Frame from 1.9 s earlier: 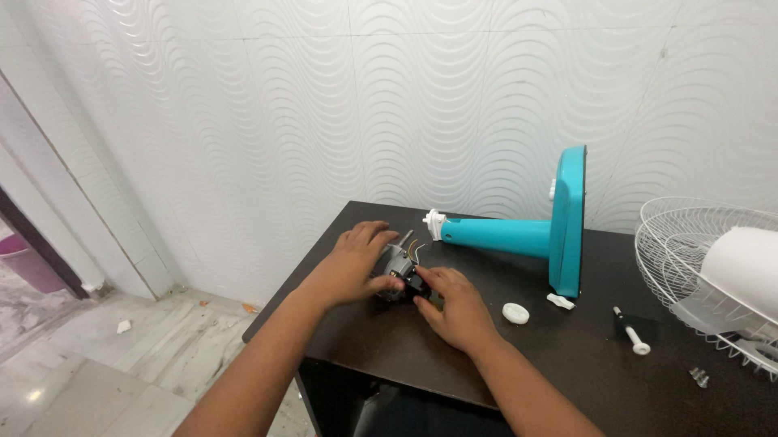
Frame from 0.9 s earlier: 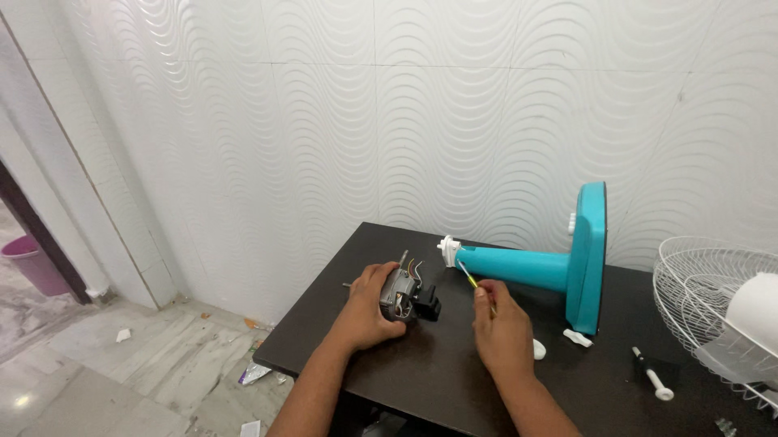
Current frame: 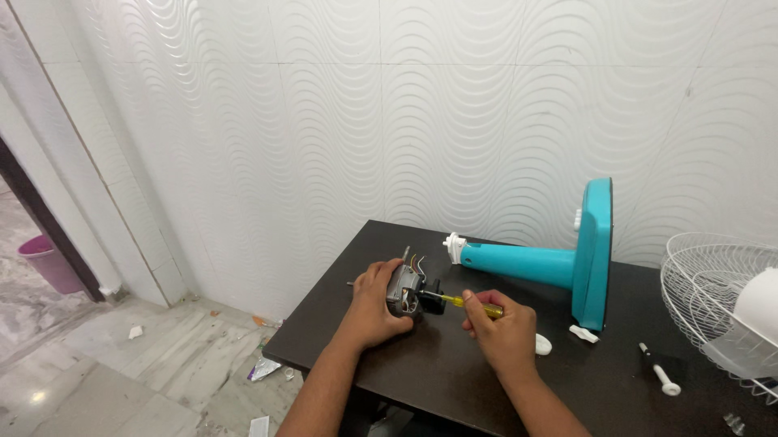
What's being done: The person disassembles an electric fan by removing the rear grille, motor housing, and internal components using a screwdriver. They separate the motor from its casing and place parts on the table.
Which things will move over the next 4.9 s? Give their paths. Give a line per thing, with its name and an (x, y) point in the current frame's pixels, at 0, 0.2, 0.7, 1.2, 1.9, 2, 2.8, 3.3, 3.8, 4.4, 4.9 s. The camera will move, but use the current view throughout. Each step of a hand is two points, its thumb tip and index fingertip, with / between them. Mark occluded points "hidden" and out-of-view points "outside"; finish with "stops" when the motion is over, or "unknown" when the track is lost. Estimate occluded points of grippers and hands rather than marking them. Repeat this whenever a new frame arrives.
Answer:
small metal screw: hidden hidden hidden hidden hidden hidden hidden hidden (439, 295) (560, 344) (707, 403)
right hand: (464, 293)/(465, 304) (464, 293)/(464, 305) (462, 297)/(464, 302) (473, 295)/(459, 299) (466, 301)/(466, 297) (474, 297)/(471, 293) (457, 321)/(457, 314) (431, 314)/(438, 302) (439, 309)/(445, 304) (482, 295)/(482, 280) (710, 421)/(714, 403)

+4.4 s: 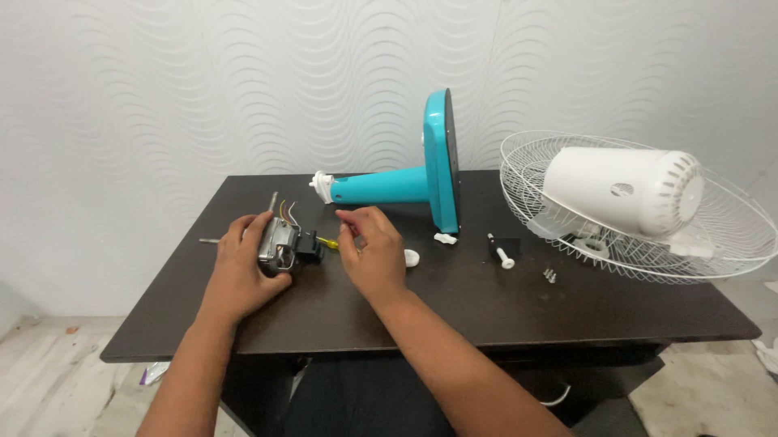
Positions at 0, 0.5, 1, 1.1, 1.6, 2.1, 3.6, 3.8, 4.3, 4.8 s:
grey metal fan motor with black gearbox: (282, 244) (284, 244) (283, 243) (284, 243) (284, 242) (277, 244) (262, 246) stops
yellow-handled screwdriver: (328, 243) (328, 243) (328, 243) (328, 243) (328, 243) (328, 243) (315, 244) (313, 249) (311, 248) (316, 253)
small metal screw: (417, 251) (528, 265) (572, 276) (571, 277) (564, 278) (556, 285) stops
left hand: (285, 278)/(267, 212) (288, 278)/(269, 213) (288, 277)/(268, 212) (289, 279)/(269, 214) (288, 277)/(272, 212) (279, 274)/(274, 218) (288, 272)/(250, 223) (290, 271)/(249, 224) (296, 272)/(254, 218) (296, 269)/(250, 216)
right hand: (344, 226)/(340, 211) (533, 279)/(535, 264) (574, 282)/(578, 274) (573, 282)/(577, 274) (567, 283)/(571, 273) (576, 288)/(587, 285) (308, 246)/(315, 236) (308, 252)/(314, 241) (310, 247)/(317, 245) (312, 246)/(319, 245)

